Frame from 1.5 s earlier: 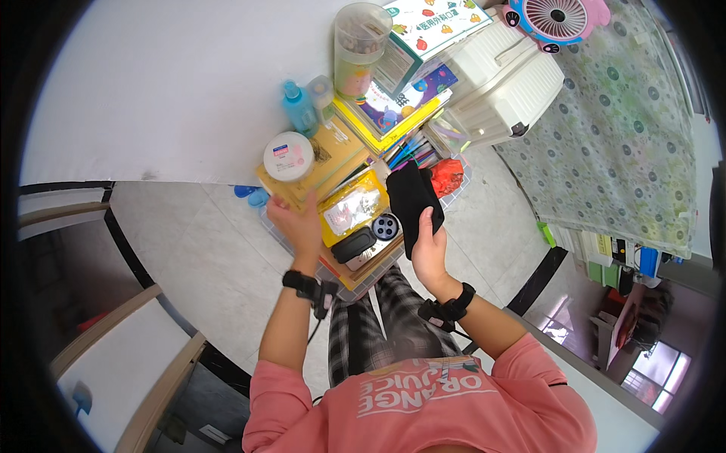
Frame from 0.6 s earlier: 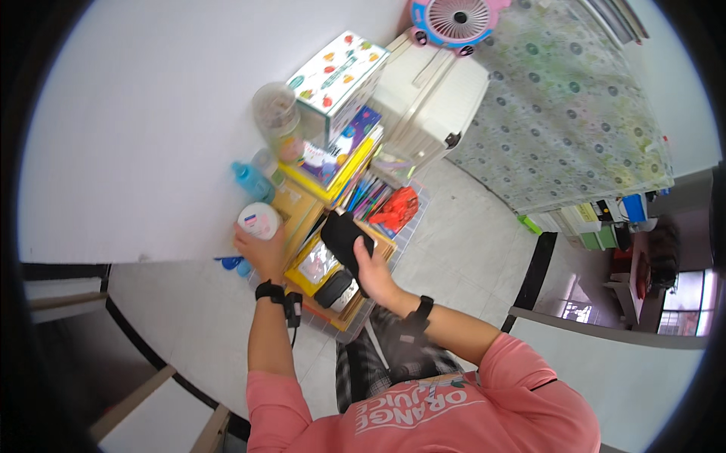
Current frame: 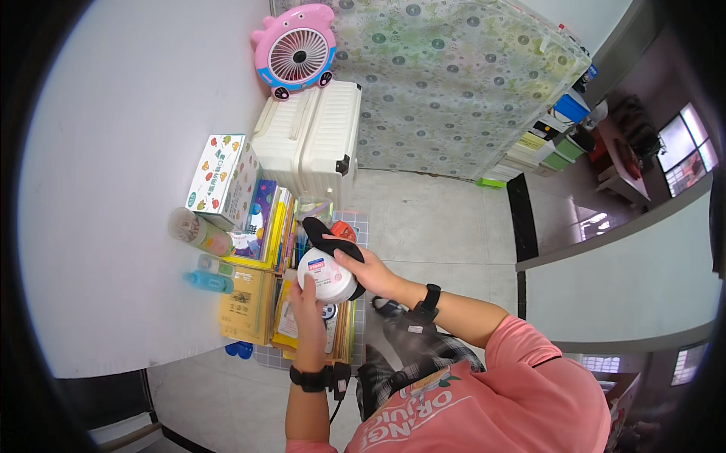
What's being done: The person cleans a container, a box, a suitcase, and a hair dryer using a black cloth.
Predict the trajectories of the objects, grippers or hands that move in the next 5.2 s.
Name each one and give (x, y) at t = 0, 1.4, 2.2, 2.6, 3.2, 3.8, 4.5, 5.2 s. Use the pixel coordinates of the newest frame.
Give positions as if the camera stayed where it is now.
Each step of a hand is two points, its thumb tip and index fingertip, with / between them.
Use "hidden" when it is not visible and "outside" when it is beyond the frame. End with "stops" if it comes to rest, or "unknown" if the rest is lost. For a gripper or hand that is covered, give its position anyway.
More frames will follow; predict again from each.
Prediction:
black cloth: (335, 247) (425, 187) (444, 180) (435, 179) (448, 182) (446, 182) (437, 164) (439, 196)
white round jar: (326, 275) (414, 229) (403, 187) (379, 205) (397, 217) (416, 204) (430, 223) (427, 216)
left hand: (314, 280)/(296, 268) (400, 199)/(399, 199) (418, 193)/(392, 185) (384, 197)/(372, 196) (395, 188)/(393, 194) (397, 193)/(391, 198) (432, 220)/(410, 201) (459, 217)/(412, 182)
right hand: (336, 252)/(324, 241) (430, 208)/(416, 194) (434, 204)/(437, 175) (432, 186)/(424, 166) (450, 208)/(442, 184) (439, 190)/(433, 172) (444, 188)/(426, 170) (449, 229)/(434, 198)

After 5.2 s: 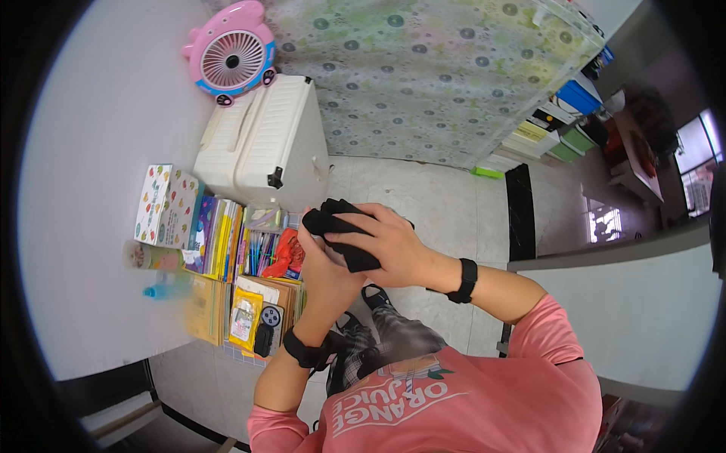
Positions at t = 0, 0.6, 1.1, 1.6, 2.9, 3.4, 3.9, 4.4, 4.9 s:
black cloth: (346, 230) (355, 199) (371, 194) (362, 190) (311, 270) (278, 270) (256, 314) (238, 325) (218, 304)
white round jar: (335, 251) (351, 244) (337, 213) (339, 215) (279, 265) (245, 291) (242, 337) (204, 333) (193, 316)
left hand: (374, 254)/(316, 212) (362, 244)/(328, 199) (341, 217)/(314, 201) (337, 207)/(314, 192) (299, 274)/(265, 268) (247, 303)/(237, 294) (266, 332)/(225, 333) (217, 327)/(194, 341) (205, 308)/(182, 322)
right hand: (361, 269)/(332, 236) (352, 226)/(346, 202) (367, 190)/(342, 197) (362, 186)/(341, 186) (297, 239)/(281, 251) (267, 248)/(258, 266) (240, 298)/(235, 315) (222, 305)/(221, 314) (205, 291)/(213, 292)

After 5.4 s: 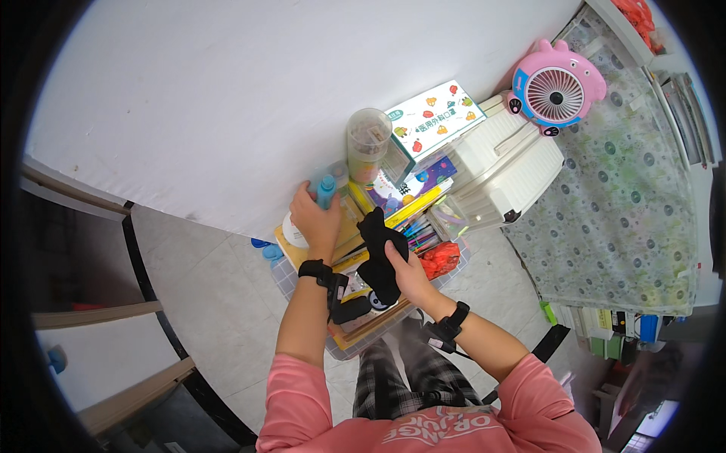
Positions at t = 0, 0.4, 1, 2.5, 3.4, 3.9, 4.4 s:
black cloth: (381, 254) (428, 229) (538, 226) (578, 254) (592, 234) (576, 259) (554, 248)
blue spray bottle: (326, 191) (357, 232) (513, 274) (563, 238) (567, 239) (569, 238) (544, 238)
left hand: (333, 196)/(308, 184) (366, 236)/(352, 227) (522, 284)/(508, 275) (573, 255)/(555, 242) (565, 256)/(563, 226) (562, 259)/(562, 219) (528, 264)/(537, 225)
right hand: (386, 244)/(376, 240) (432, 257)/(422, 229) (558, 224)/(525, 223) (581, 262)/(578, 238) (601, 243)/(571, 249) (579, 262)/(572, 235) (548, 256)/(553, 217)

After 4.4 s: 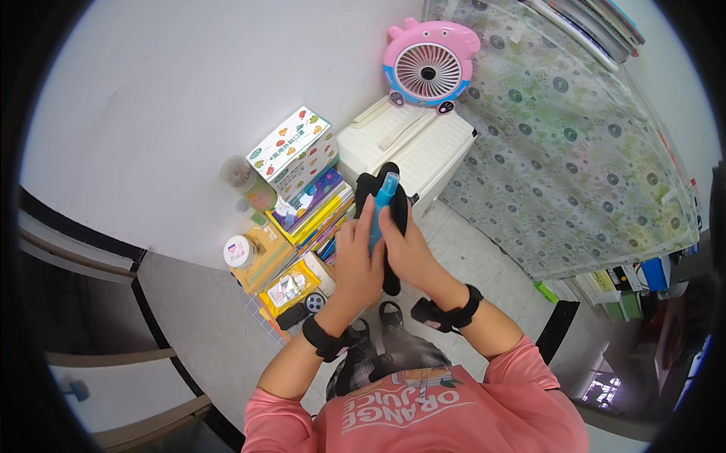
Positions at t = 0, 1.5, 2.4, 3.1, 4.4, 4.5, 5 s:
black cloth: (394, 215) (339, 315) (289, 254) (288, 246) (348, 208) (367, 211) (427, 191)
blue spray bottle: (381, 208) (300, 270) (235, 222) stops
clear-capped bottle with green label: (251, 212) (251, 212) (251, 212) (252, 217) (335, 223) (354, 222) (406, 213)
left hand: (377, 239)/(363, 198) (313, 273)/(292, 257) (250, 225)/(237, 222) (267, 228)/(251, 214) (349, 240)/(339, 219) (369, 237)/(358, 218) (412, 239)/(389, 211)
right hand: (375, 224)/(389, 186) (316, 257)/(315, 269) (286, 246)/(291, 242) (287, 242)/(291, 231) (351, 220)/(346, 198) (374, 216)/(358, 213) (432, 216)/(424, 179)

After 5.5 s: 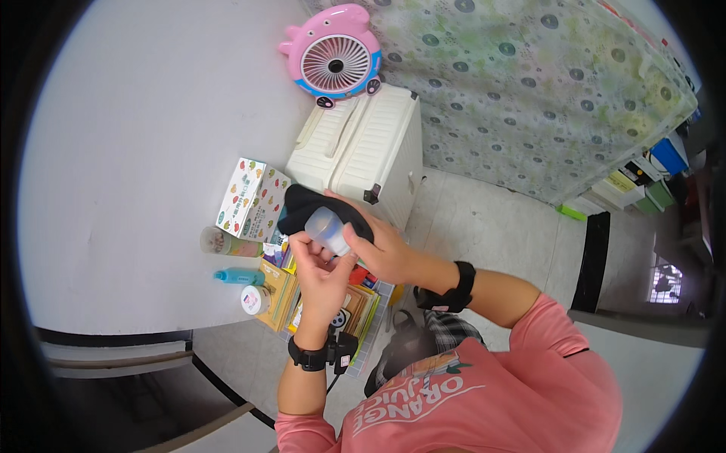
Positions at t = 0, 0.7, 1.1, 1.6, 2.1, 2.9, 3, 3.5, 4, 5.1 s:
black cloth: (320, 207) (387, 251) (340, 202) (340, 214) (337, 207) (373, 233) (344, 211) (303, 207) (348, 263) (311, 200)
clear-capped bottle with green label: (329, 231) (336, 251) (365, 237) (351, 245) (352, 236) (324, 248) (336, 256) (320, 242) (290, 248) (323, 228)
left hand: (360, 253)/(325, 237) (334, 259)/(310, 233) (369, 246)/(349, 224) (382, 258)/(358, 243) (371, 253)/(343, 225) (330, 258)/(308, 225) (344, 266)/(327, 227) (344, 249)/(319, 229) (307, 249)/(287, 236) (349, 238)/(320, 218)
right hand: (348, 232)/(332, 198) (386, 236)/(380, 221) (351, 208)/(350, 194) (356, 222)/(341, 212) (361, 223)/(347, 203) (369, 208)/(362, 201) (351, 200)/(341, 198) (323, 224)/(314, 207) (335, 234)/(329, 244) (325, 217)/(321, 200)

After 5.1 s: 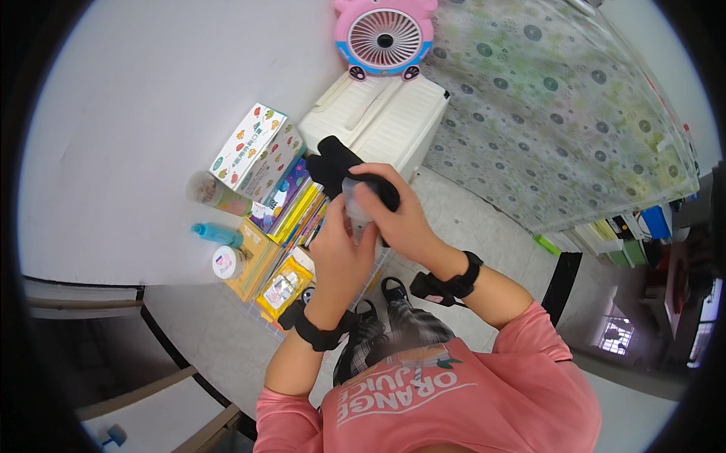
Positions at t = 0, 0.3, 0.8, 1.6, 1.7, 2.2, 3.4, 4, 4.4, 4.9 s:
black cloth: (346, 172) (343, 186) (338, 224) (333, 257) (321, 267) (351, 298) (292, 271) (299, 275) (291, 279) (286, 277)
clear-capped bottle with green label: (356, 207) (363, 217) (314, 229) (265, 240) (279, 250) (304, 278) (238, 248) (242, 228) stops
left hand: (370, 223)/(344, 195) (372, 233)/(347, 203) (322, 241)/(296, 219) (269, 247)/(242, 242) (286, 250)/(256, 249) (318, 271)/(295, 273) (246, 254)/(234, 246) (248, 234)/(237, 237) (246, 249)/(242, 252) (244, 250)/(238, 249)
right hand: (358, 195)/(355, 175) (360, 202)/(349, 187) (336, 198)/(329, 201) (329, 219)/(313, 229) (319, 217)/(301, 233) (309, 245)/(321, 257) (263, 261)/(258, 240) (264, 256)/(261, 232) (254, 258)/(257, 242) (253, 252)/(256, 226)

